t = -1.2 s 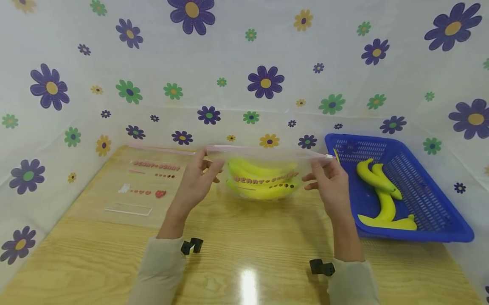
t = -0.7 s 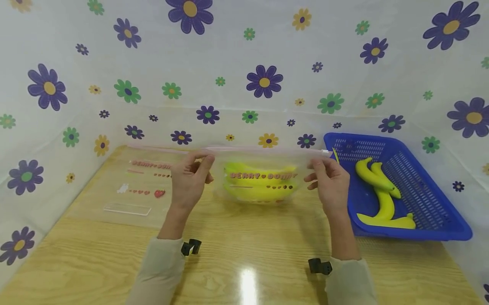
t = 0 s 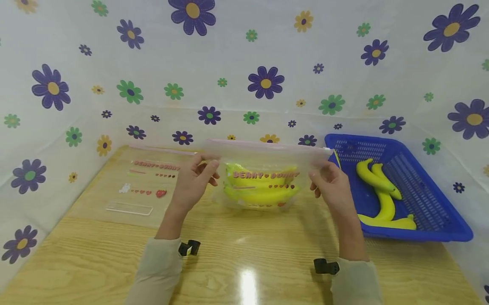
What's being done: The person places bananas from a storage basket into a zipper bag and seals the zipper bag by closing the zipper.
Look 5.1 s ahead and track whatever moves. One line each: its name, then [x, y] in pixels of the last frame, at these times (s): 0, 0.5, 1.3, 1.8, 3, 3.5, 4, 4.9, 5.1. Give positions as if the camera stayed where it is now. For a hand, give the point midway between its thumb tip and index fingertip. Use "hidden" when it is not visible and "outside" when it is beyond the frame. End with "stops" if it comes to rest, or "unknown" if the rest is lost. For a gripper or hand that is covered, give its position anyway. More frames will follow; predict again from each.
left hand: [213, 160] [208, 156] [208, 150] [203, 150] [211, 154] [208, 154] [203, 149] [267, 171] [273, 175]
right hand: [298, 166] [301, 162] [310, 149] [305, 154] [293, 161] [301, 160] [305, 160] [298, 167] [288, 172]

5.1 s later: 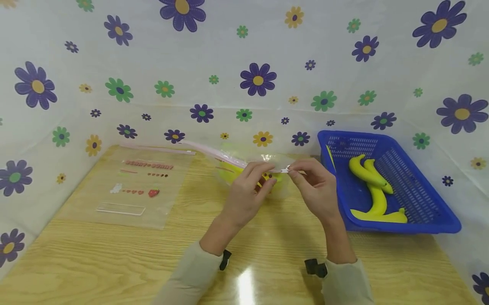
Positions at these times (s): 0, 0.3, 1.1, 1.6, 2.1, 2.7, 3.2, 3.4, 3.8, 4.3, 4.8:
left hand: [266, 172] [269, 177] [265, 177] [259, 174] [264, 175] [262, 175] [260, 174] [260, 172] [259, 171] stops
right hand: [281, 169] [273, 175] [271, 176] [268, 175] [271, 174] [266, 175] [270, 174] [274, 171] [266, 172] [270, 172] [263, 174]

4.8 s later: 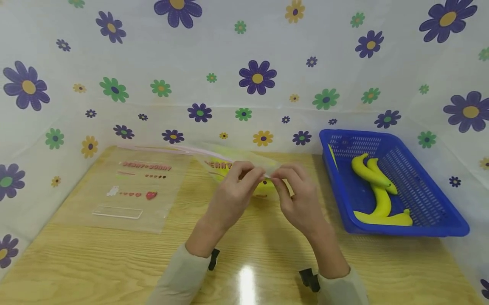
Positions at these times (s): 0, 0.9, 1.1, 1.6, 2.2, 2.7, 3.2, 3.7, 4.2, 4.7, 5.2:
clear zipper bag of bananas: [241, 169] [241, 170] [242, 170] [241, 170] [244, 173] [244, 173] [246, 173] [251, 178] [253, 179] [251, 179] [253, 183]
right hand: [263, 177] [263, 176] [265, 176] [266, 176] [273, 173] [273, 170] [265, 174] [264, 174] [265, 175] [256, 179] [260, 174]

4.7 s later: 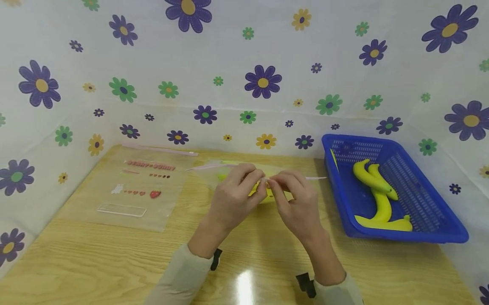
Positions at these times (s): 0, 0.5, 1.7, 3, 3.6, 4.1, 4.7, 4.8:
left hand: [254, 177] [253, 174] [249, 175] [249, 174] [249, 176] [248, 178] [243, 174] [242, 172]

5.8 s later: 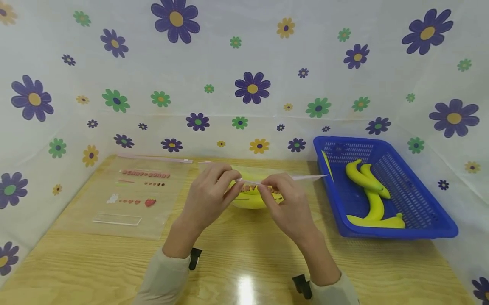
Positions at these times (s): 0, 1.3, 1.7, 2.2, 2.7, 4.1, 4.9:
right hand: [252, 185] [247, 187] [246, 187] [249, 186] [244, 186] stops

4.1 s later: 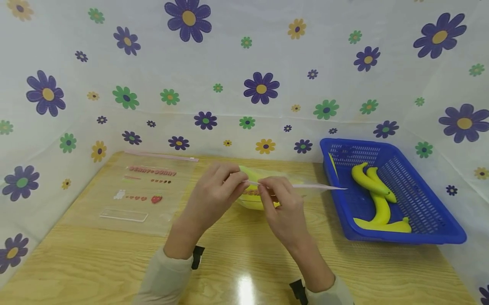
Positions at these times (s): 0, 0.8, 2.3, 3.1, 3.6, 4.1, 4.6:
left hand: [239, 179] [233, 176] [229, 176] [216, 171] [205, 164] [214, 165] [220, 169]
right hand: [250, 184] [249, 185] [247, 184] [248, 183] [295, 172] [303, 167] [284, 179]

